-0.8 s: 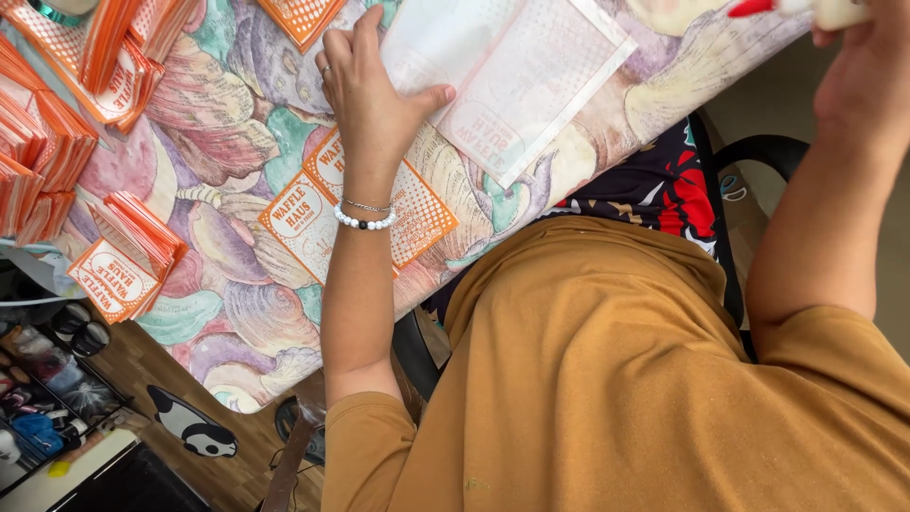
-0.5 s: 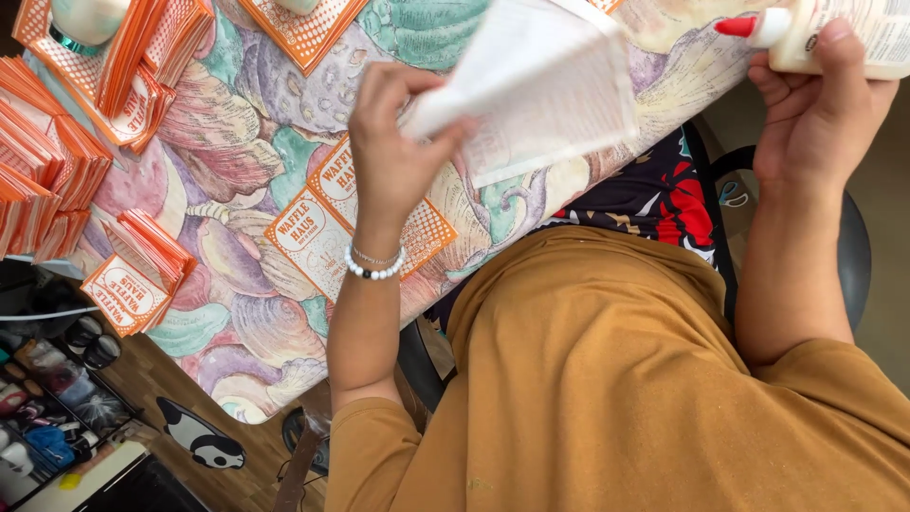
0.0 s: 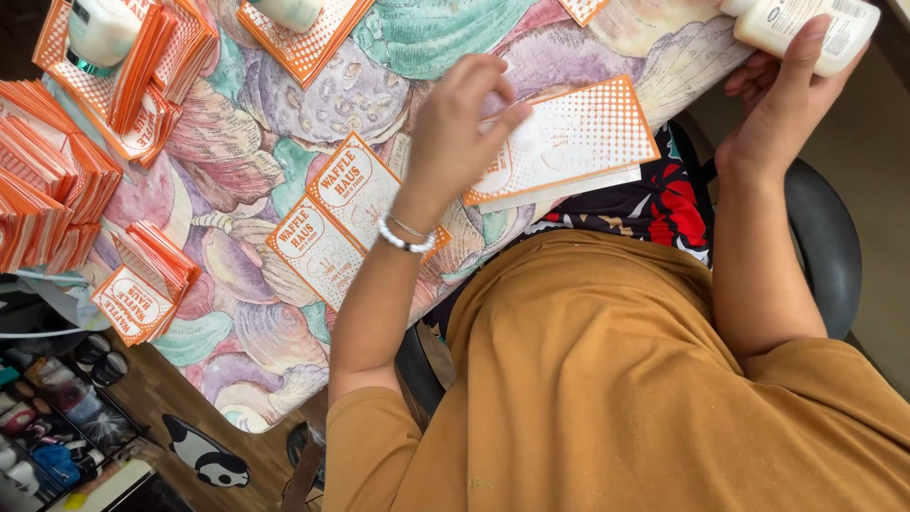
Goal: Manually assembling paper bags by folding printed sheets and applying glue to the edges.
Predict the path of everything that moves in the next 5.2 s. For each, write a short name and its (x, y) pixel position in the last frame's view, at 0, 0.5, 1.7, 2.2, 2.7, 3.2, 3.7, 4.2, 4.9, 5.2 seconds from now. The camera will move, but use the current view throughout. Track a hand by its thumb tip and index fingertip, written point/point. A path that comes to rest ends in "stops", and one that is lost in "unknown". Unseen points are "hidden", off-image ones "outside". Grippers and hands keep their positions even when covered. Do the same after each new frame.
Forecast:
orange and white printed paper bag sheet: (562, 142) (578, 151) (541, 232) (528, 241) (519, 243) (478, 247) (500, 221) (485, 236) (523, 185) (528, 191)
white glue bottle with red tip: (803, 26) (745, 21) (605, 166) stops
left hand: (527, 109)/(508, 106) (549, 148)/(538, 136) (471, 227)/(473, 217) (459, 233)/(455, 225) (451, 220)/(450, 214) (446, 236)/(451, 229) (445, 222)/(445, 219) (420, 249)/(411, 230) (431, 204)/(414, 181) (420, 210)/(415, 199)
right hand: (825, 24)/(829, 7) (787, 39)/(778, 10) (604, 180)/(779, 76) (588, 174)/(758, 80) (571, 165)/(710, 58) (454, 214)/(474, 205) (562, 146)/(587, 150) (508, 175)/(547, 69) (580, 113)/(647, 15) (610, 130)/(694, 17)

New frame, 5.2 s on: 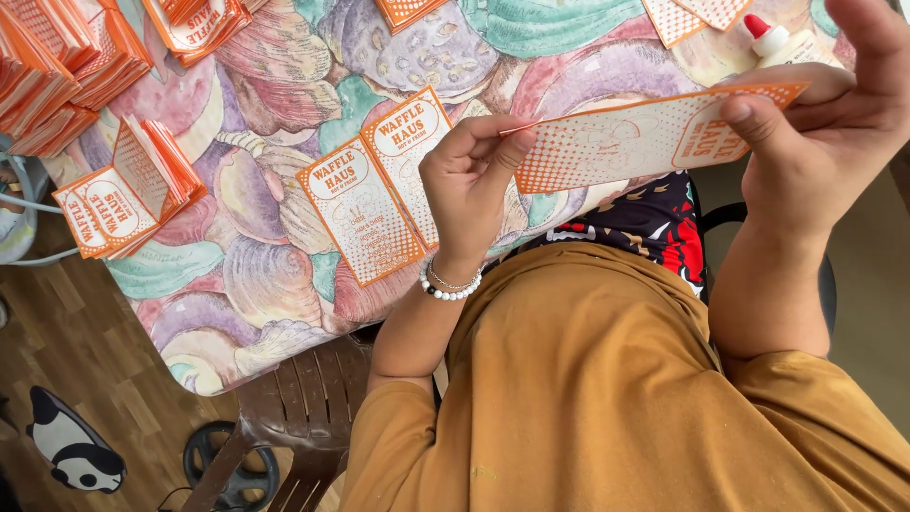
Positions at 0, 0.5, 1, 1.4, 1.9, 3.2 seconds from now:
orange and white printed paper bag sheet: (640, 138) (647, 148) (654, 151) (656, 151) (595, 152) (485, 50)
left hand: (528, 136)/(522, 126) (524, 137)/(522, 124) (530, 136)/(528, 123) (534, 134)/(534, 125) (570, 134)/(572, 125) (387, 111)/(390, 111)
right hand: (727, 98)/(841, 3) (752, 103)/(865, 18) (755, 99)/(879, 11) (760, 96)/(890, 15) (590, 123)/(604, 116) (579, 153)/(582, 76)

